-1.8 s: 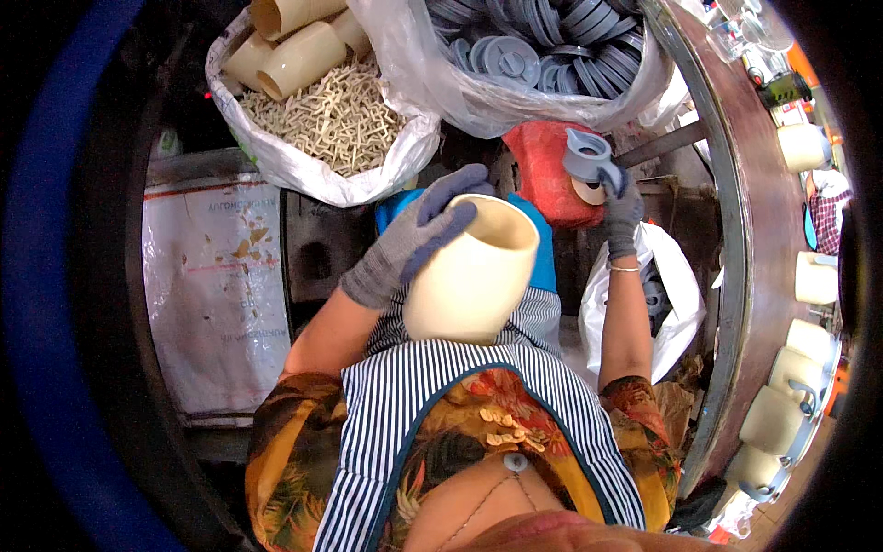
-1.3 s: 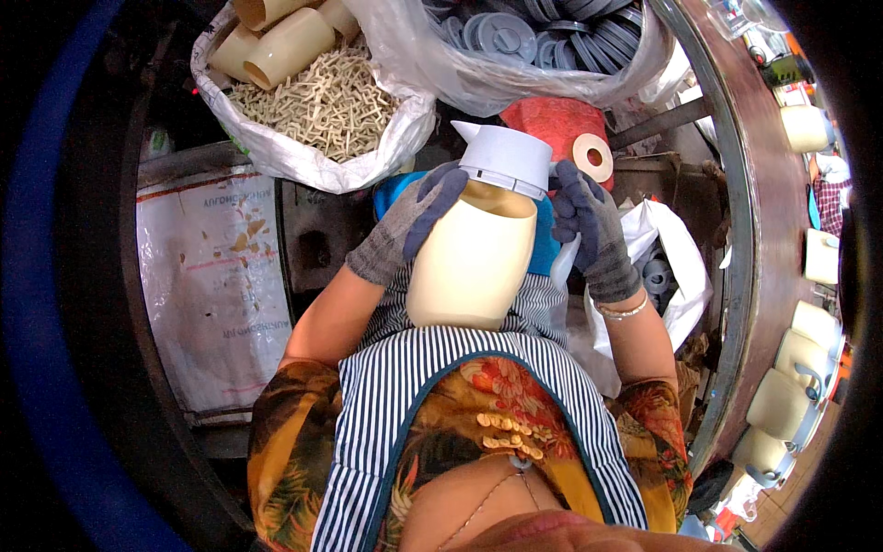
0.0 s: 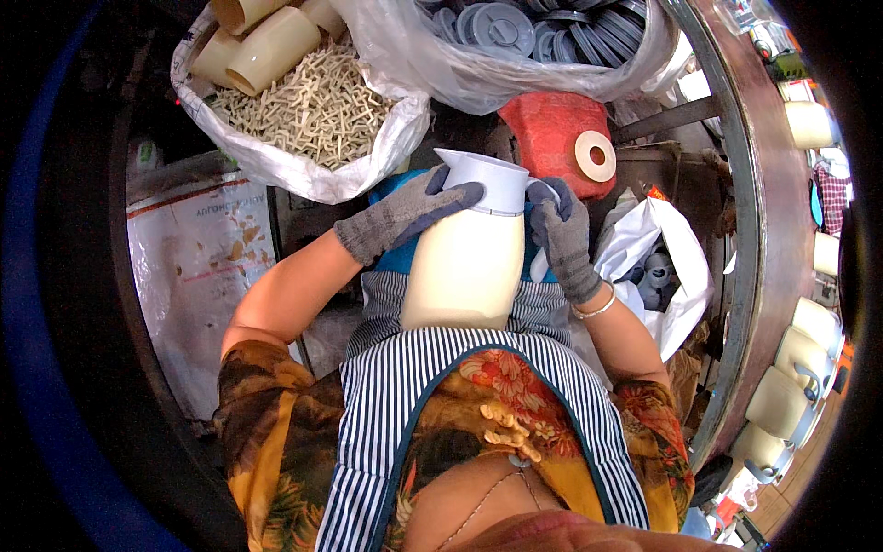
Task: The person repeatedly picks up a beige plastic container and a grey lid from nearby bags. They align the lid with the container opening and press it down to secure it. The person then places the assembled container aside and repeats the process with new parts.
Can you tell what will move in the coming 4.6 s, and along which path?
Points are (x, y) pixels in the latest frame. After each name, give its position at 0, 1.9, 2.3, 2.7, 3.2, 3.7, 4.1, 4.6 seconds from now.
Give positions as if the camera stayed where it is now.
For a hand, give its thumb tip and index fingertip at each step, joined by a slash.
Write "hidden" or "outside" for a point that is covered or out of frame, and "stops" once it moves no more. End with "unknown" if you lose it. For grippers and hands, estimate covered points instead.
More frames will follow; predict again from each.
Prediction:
beige plastic jug body: (464, 269) (555, 106) (359, 154) (387, 134) (451, 227) (490, 217) (519, 289) (462, 297)
grey jug top with spout and handle: (486, 182) (589, 85) (278, 192) (294, 177) (315, 241) (400, 332) (340, 276) (355, 287)
grey round base lid: hidden hidden (539, 38) (514, 22) (565, 216) (574, 198) (623, 271) (562, 296)
cream ring disc: (595, 156) (628, 184) (595, 165) stops
left hand: (483, 194)/(485, 173) (645, 106)/(637, 92) (266, 190)/(254, 176) (276, 164)/(282, 155) (361, 228)/(327, 174) (432, 354)/(412, 297) (339, 274)/(322, 220) (379, 213)/(383, 200)
right hand: (535, 194)/(530, 190) (629, 179)/(642, 168) (501, 52)/(494, 30) (514, 26)/(518, 6) (547, 257)/(557, 182) (540, 219)/(537, 182) (609, 280)/(628, 226) (553, 323)/(568, 275)

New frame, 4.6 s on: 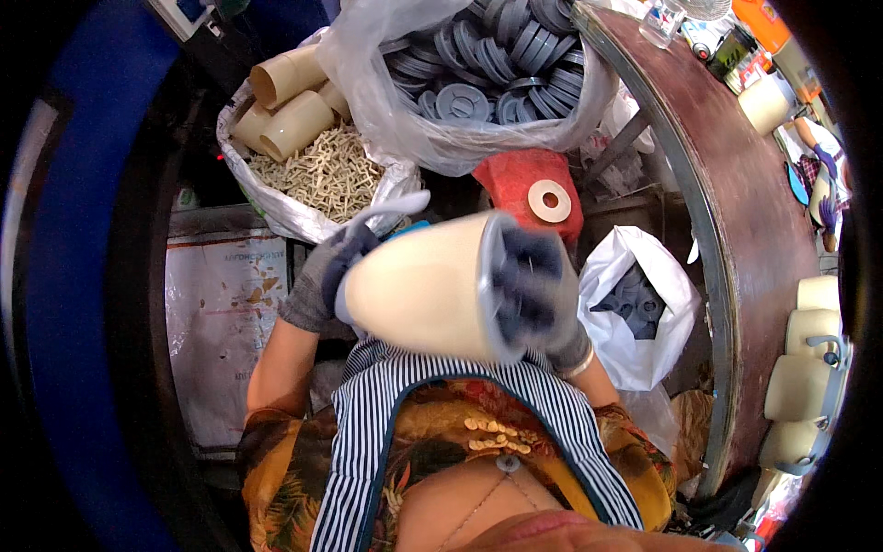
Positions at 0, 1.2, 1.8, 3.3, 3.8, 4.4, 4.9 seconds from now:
grey jug top with spout and handle: hidden hidden hidden (533, 282) (534, 248) (602, 191) (584, 209)
left hand: (365, 228)/(372, 226) (478, 293)/(491, 268) (484, 314)/(500, 291) (500, 268)/(535, 269) (457, 244)/(495, 254) (363, 259)/(395, 258) (309, 262)/(327, 250)
right hand: (496, 307)/(496, 258) (615, 394)/(614, 384) (549, 454)/(556, 455) (555, 341)/(555, 320) (582, 284)/(592, 259) (634, 217)/(620, 213) (603, 232)/(616, 228)

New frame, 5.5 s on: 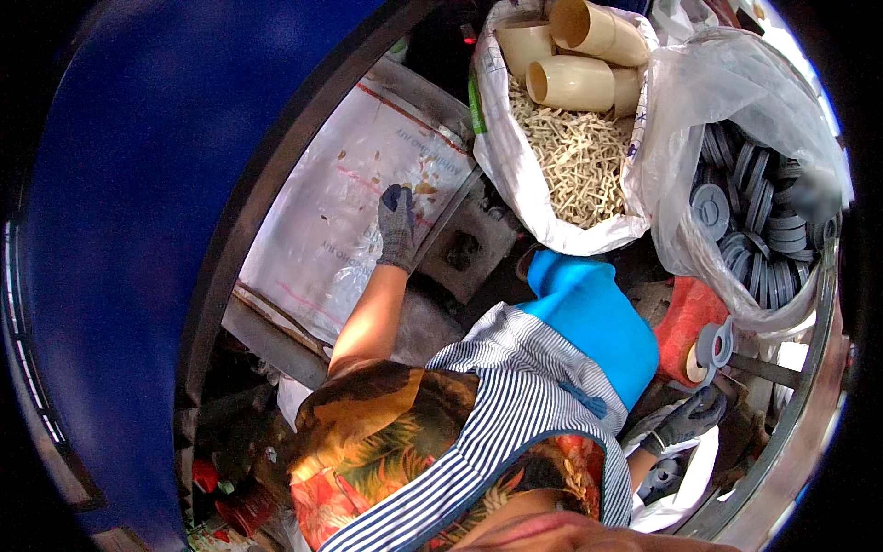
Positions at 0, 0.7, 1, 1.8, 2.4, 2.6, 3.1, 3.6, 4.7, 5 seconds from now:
grey jug top with spout and handle: (713, 345) (713, 345) (713, 345) (713, 345) (713, 345) (713, 345) (713, 345) (723, 338) (670, 315) (673, 320)
beige plastic jug body: hidden (376, 187) (401, 214) (628, 354) (626, 360) (623, 369) (619, 354) (628, 353) (616, 360) (624, 361)
small beige plastic sprue: hidden hidden hidden (645, 328) (645, 338) (635, 372) hidden hidden hidden hidden
left hand: (407, 189)/(403, 185) (446, 187)/(415, 155) (399, 203)/(393, 172) (583, 389)/(626, 382) (589, 392)/(630, 384) (579, 405)/(610, 390) (639, 243)/(664, 226) (654, 310)/(667, 308) (669, 280)/(672, 314) (682, 301)/(672, 310)
right hand: (707, 392)/(723, 395) (695, 360)/(709, 356) (688, 367)/(703, 357) (596, 404)/(657, 325) (590, 416)/(653, 336) (591, 417)/(643, 341) (595, 407)/(657, 335) (707, 362)/(728, 357) (698, 346)/(683, 344) (694, 351)/(681, 346)

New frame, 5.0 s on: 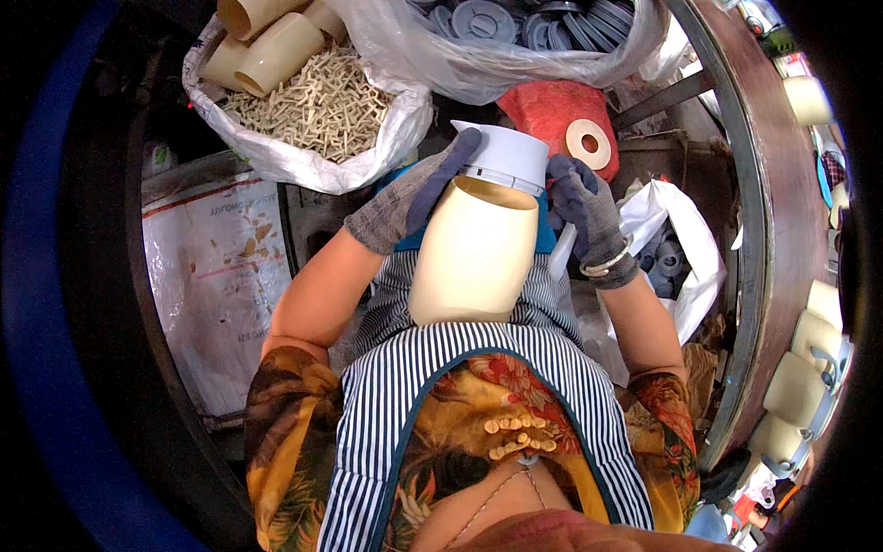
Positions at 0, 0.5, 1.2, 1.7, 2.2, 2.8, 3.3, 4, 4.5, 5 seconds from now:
cream ring disc: (588, 144) (588, 144) (586, 140) (588, 146) (685, 140) (677, 139) (583, 144) (588, 145) stops
grey jug top with spout and handle: (506, 157) (499, 166) (484, 170) (554, 14) (589, 74) (596, 77) (345, 115) (314, 188) (335, 242) (352, 257)
beige plastic jug body: (475, 253) (470, 253) (472, 256) (551, 91) (567, 124) (561, 110) (430, 114) (395, 152) (427, 203) (455, 219)
grey round base lid: hidden hidden hidden hidden hidden hidden hidden (537, 108) (557, 209) (553, 203)
left hand: (479, 141)/(497, 149) (475, 198)/(492, 163) (475, 181)/(470, 154) (547, 50)/outside (582, 118)/(565, 42) (615, 54)/(592, 14) (357, 118)/(337, 82) (311, 189)/(290, 165) (319, 217)/(310, 196) (330, 209)/(340, 189)
right hand: (561, 164)/(544, 169) (547, 171)/(538, 168) (568, 147)/(591, 122) (567, 161)/(580, 141) (708, 143)/(710, 130) (686, 131)/(692, 118) (560, 102)/(570, 84) (552, 130)/(556, 83) (563, 218)/(564, 188) (562, 207)/(566, 170)

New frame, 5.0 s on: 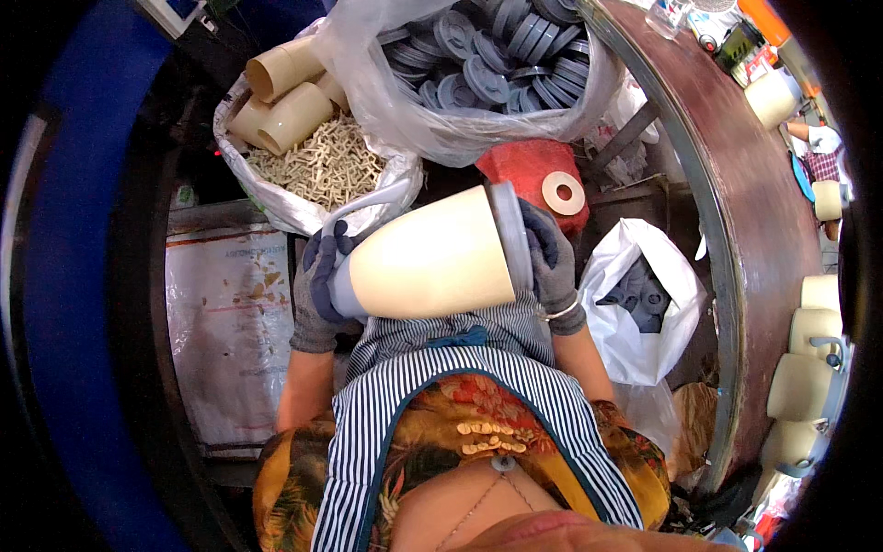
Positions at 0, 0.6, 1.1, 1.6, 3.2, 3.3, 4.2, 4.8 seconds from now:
grey jug top with spout and handle: (342, 283) (338, 281) (552, 221) hidden hidden hidden hidden hidden
beige plastic jug body: (430, 258) (439, 268) (565, 287) hidden hidden hidden hidden hidden
grey round base lid: (512, 240) (530, 260) hidden hidden hidden hidden hidden hidden
clear plastic bag of jug tops: hidden hidden hidden (604, 414) (554, 465) (550, 465) (564, 434) (562, 443)
left hand: (327, 243)/(337, 229) (336, 239)/(334, 213) (490, 283)/(514, 190) (472, 226)/(477, 204) (417, 239)/(419, 219) (417, 241)/(419, 221) (405, 244)/(404, 223) (421, 243)/(418, 224)
right hand: (521, 243)/(521, 210) (522, 272)/(521, 229) (635, 304)/(660, 255) (759, 289)/(772, 274) (529, 491)/(537, 486) (539, 493)/(546, 488) (487, 387)/(490, 383) (471, 470)/(473, 456)

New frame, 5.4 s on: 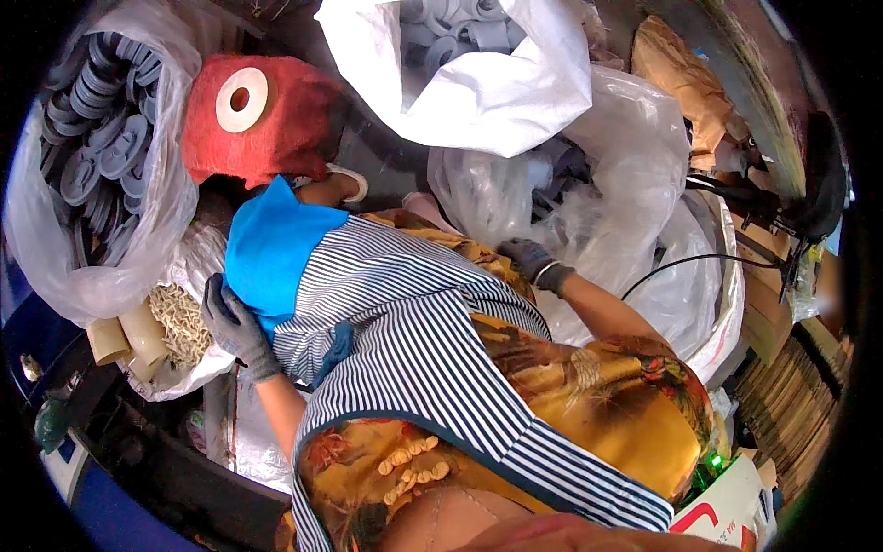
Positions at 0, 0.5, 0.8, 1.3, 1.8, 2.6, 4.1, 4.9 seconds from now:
grey jug top with spout and handle: hidden hidden (534, 165) (265, 299) (189, 306) (135, 327) (169, 267) (192, 282)
beige plastic jug body: hidden (365, 432) (365, 432) (365, 432) (365, 432) (230, 387) (258, 297) (298, 304)
left hand: (225, 289)/(215, 278) (224, 299)/(211, 288) (208, 321)/(183, 314) (329, 332)/(302, 280) (274, 406)/(263, 392) (279, 414)/(238, 419) (190, 368)/(167, 366) (200, 288)/(212, 270)
right hand: (499, 262)/(496, 251) (516, 186)/(544, 169) (525, 143)/(540, 125) (153, 295)/(183, 258) (209, 305)/(208, 291) (186, 327)/(163, 304) (216, 273)/(203, 243) (186, 240)/(208, 245)

